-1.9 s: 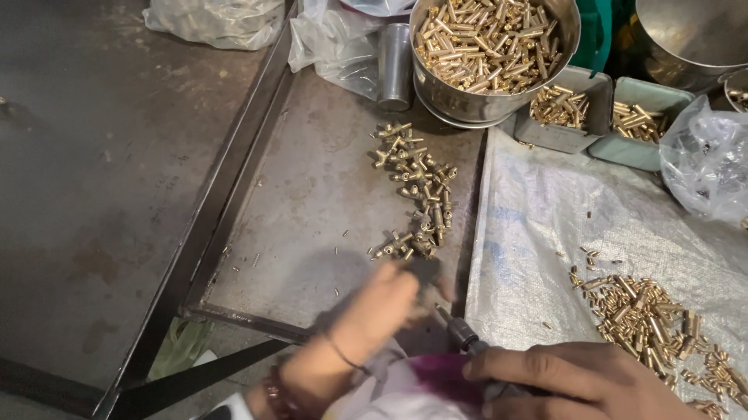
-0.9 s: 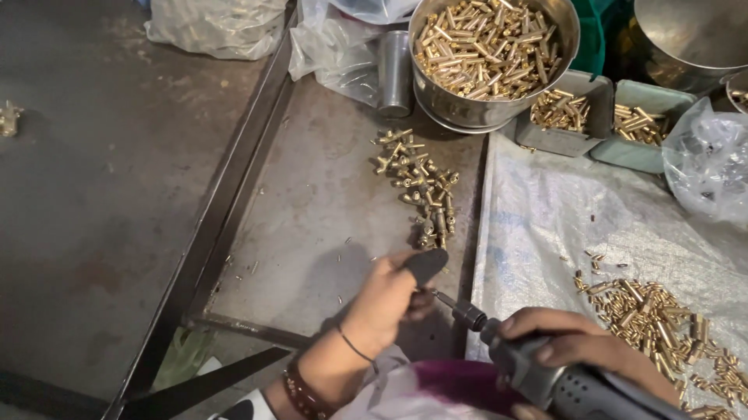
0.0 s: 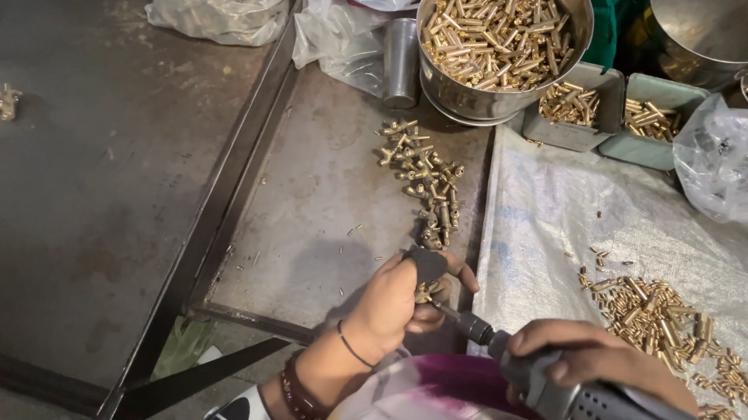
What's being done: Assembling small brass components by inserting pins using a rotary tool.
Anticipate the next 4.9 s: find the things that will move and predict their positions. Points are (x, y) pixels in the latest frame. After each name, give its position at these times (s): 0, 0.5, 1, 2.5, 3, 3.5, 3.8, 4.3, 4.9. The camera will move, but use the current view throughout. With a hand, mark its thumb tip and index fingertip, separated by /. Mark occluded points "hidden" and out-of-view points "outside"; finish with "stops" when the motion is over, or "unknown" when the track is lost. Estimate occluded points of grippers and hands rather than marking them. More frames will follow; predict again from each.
black and grey rotary tool: (573, 394) (502, 386) (502, 384) (568, 400) (588, 391) (572, 371) (589, 367) (602, 336) (607, 347)
brass valve fitting: hidden hidden hidden (404, 253) (380, 228) (427, 292) (423, 286) (425, 298) (435, 309)
left hand: (439, 254)/(463, 282) (452, 270)/(475, 303) (460, 281)/(478, 308) (376, 246)/(407, 233) (352, 218)/(366, 206) (428, 263)/(442, 279) (426, 250)/(444, 281) (426, 269)/(453, 272) (427, 283)/(455, 278)
right hand: (565, 393)/(549, 370) outside/(502, 398) outside/(492, 397) (538, 405)/(531, 374) (517, 388)/(548, 350) (505, 381)/(524, 335) (520, 380)/(542, 330) (564, 364)/(561, 301) (562, 380)/(561, 312)

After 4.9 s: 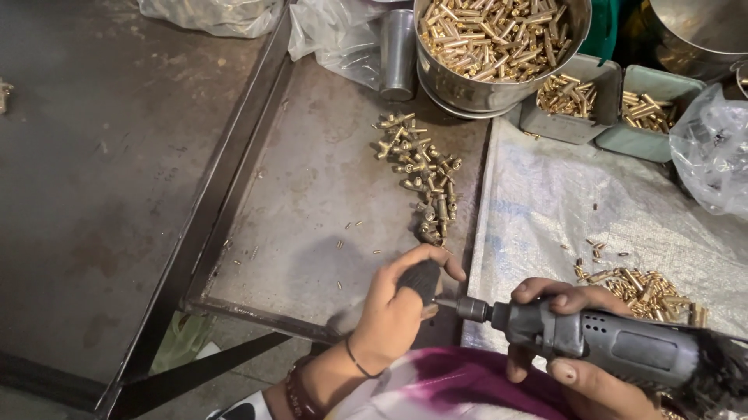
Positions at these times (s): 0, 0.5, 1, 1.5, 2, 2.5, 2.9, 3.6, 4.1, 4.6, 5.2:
black and grey rotary tool: (602, 338) (547, 383) (560, 374) (584, 368) (588, 377) (558, 392) (551, 382) (557, 369) (600, 358) (613, 352) (611, 357)
brass valve fitting: (430, 301) (84, 120) stops
brass valve fitting: hidden hidden (411, 228) (431, 286) (434, 291) (433, 294) hidden hidden hidden hidden hidden
brass valve fitting: hidden hidden hidden hidden hidden hidden hidden (386, 191) (445, 275) (448, 269) (436, 274)
left hand: (424, 277)/(452, 272) (400, 248)/(421, 219) (401, 236)/(418, 211) (438, 256)/(452, 286) (436, 255)/(456, 273) (432, 258)/(454, 276) (197, 172)/(179, 126) (399, 211)/(409, 195) (456, 240)/(473, 263) (451, 233)/(476, 255) (427, 247)/(438, 253)
right hand: (557, 372)/(556, 305) (498, 397)/(503, 359) (498, 389)/(517, 345) (516, 380)/(541, 330) (515, 387)/(540, 337) (524, 392)/(521, 361) (488, 387)/(509, 343) (499, 377)/(518, 333) (537, 361)/(560, 315) (549, 369)/(574, 313) (545, 372)/(567, 317)

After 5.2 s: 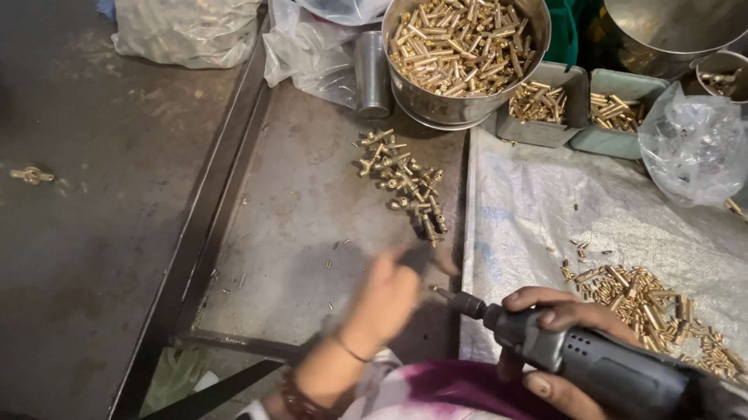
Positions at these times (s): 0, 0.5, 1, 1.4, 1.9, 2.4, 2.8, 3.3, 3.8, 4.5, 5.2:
black and grey rotary tool: (590, 358) (556, 384) (556, 378) (577, 368) (583, 372) (591, 340) (592, 338) (564, 370) (552, 378) (584, 365) (537, 402)
brass valve fitting: hidden hidden (362, 239) (390, 252) (422, 293) (418, 293) (422, 296) (179, 173) (19, 156) stops
brass valve fitting: hidden (428, 244) (428, 244) (428, 244) (428, 244) (428, 244) (428, 244) (428, 244) (428, 260) (428, 286) (433, 299)
left hand: (408, 259)/(419, 264) (395, 233)/(411, 201) (359, 261)/(367, 226) (386, 262)/(394, 241) (421, 254)/(438, 279) (412, 259)/(436, 266) (411, 273)/(435, 264) (228, 212)/(240, 187) (417, 261)/(435, 245) (424, 246)/(443, 275) (440, 272)/(459, 293)
right hand: (528, 378)/(544, 322) (494, 400)/(507, 348) (492, 391)/(507, 343) (514, 379)/(534, 331) (518, 384)/(533, 328) (547, 360)/(549, 301) (550, 358)/(545, 299) (500, 382)/(521, 335) (488, 390)/(504, 343) (524, 384)/(540, 324) (538, 407)/(519, 384)

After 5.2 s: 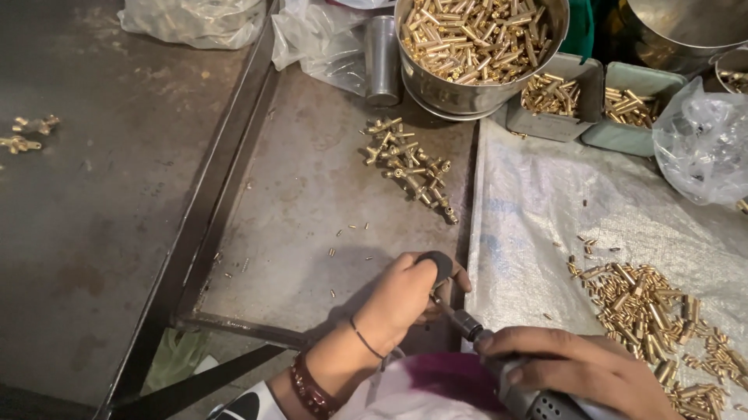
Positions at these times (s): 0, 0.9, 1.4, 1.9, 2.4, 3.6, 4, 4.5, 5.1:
black and grey rotary tool: (538, 397) (529, 391) (522, 377) (518, 358) (512, 373) (597, 355) (586, 372) (581, 364) (548, 366)
brass valve fitting: (436, 292) (436, 299) (107, 190) (26, 193) stops
bunch of brass valve fittings: (409, 166) (409, 166) (409, 166) (426, 182) (381, 253) stops
brass valve fitting: hidden hidden hidden hidden hidden (426, 281) (431, 287) (240, 223) outside
left hand: (444, 266)/(462, 287) (450, 268)/(465, 296) (261, 181)/(273, 149) (447, 219)/(440, 185) (366, 235)/(367, 207) (429, 248)/(446, 275) (433, 258)/(454, 273) (399, 251)/(412, 250) (358, 262)/(355, 244)
right hand: (538, 401)/(520, 378) (532, 408)/(521, 391) (517, 381)/(503, 362) (508, 361)/(504, 360) (501, 380)/(490, 357) (536, 375)/(549, 316) (525, 381)/(545, 331) (520, 376)/(541, 328) (547, 363)/(528, 344)

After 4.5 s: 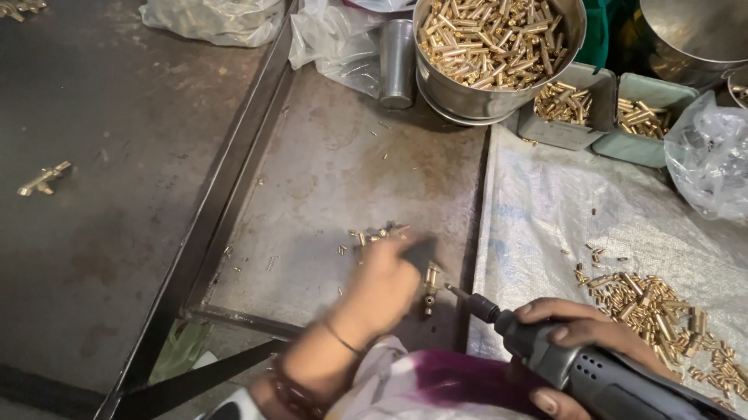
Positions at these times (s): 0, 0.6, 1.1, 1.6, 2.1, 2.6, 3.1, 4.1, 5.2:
black and grey rotary tool: (590, 373) (554, 374) (574, 367) (586, 374) (610, 335) (607, 347) (612, 348) (598, 352) (582, 359)
brass valve fitting: (255, 217) outside outside hidden hidden hidden hidden hidden hidden
brass valve fitting: hidden hidden (410, 283) (435, 287) (438, 291) (439, 294) (443, 292) (21, 180) (21, 180)
left hand: (409, 251)/(422, 251) (366, 260)/(364, 242) (413, 251)/(424, 251) (436, 249)/(453, 283) (427, 271)/(451, 266) (426, 268)/(447, 260) (426, 272)/(450, 264) (321, 224)/(323, 187) (373, 237)/(391, 220)
right hand: (527, 382)/(551, 335) (553, 371)/(535, 351) (520, 376)/(541, 328) (525, 386)/(546, 337) (569, 352)/(565, 295) (561, 370)/(562, 307) (569, 366)/(570, 304) (541, 369)/(552, 313) (523, 367)/(537, 320)

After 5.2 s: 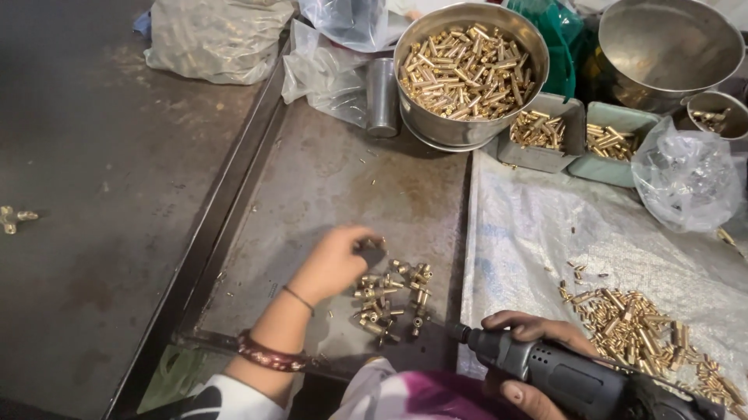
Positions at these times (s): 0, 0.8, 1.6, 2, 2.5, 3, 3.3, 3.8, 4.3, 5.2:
black and grey rotary tool: (559, 371) (575, 367) (582, 333) (573, 335) (562, 340) (561, 346) (559, 349) (565, 365) (540, 402) (524, 407)
brass valve fitting: (374, 243) (417, 303) (426, 311) hidden hidden hidden hidden hidden hidden hidden
brass valve fitting: hidden hidden hidden hidden hidden (361, 246) (345, 226) (419, 302) (421, 310) hidden
left hand: (362, 262)/(379, 245) (418, 268)/(438, 301) (417, 290)/(440, 283) (410, 285)/(431, 282) (374, 287)/(378, 260) (348, 256)/(370, 236) (334, 222)/(349, 216) (424, 271)/(438, 301) (420, 277)/(439, 294) (238, 220)/(239, 208)
right hand: (506, 382)/(516, 336) (527, 387)/(533, 332) (556, 342)/(536, 302) (537, 352)/(532, 306) (518, 358)/(518, 311) (521, 367)/(519, 317) (515, 367)/(517, 318) (514, 387)/(525, 336) (493, 416)/(505, 373) (510, 417)/(495, 380)

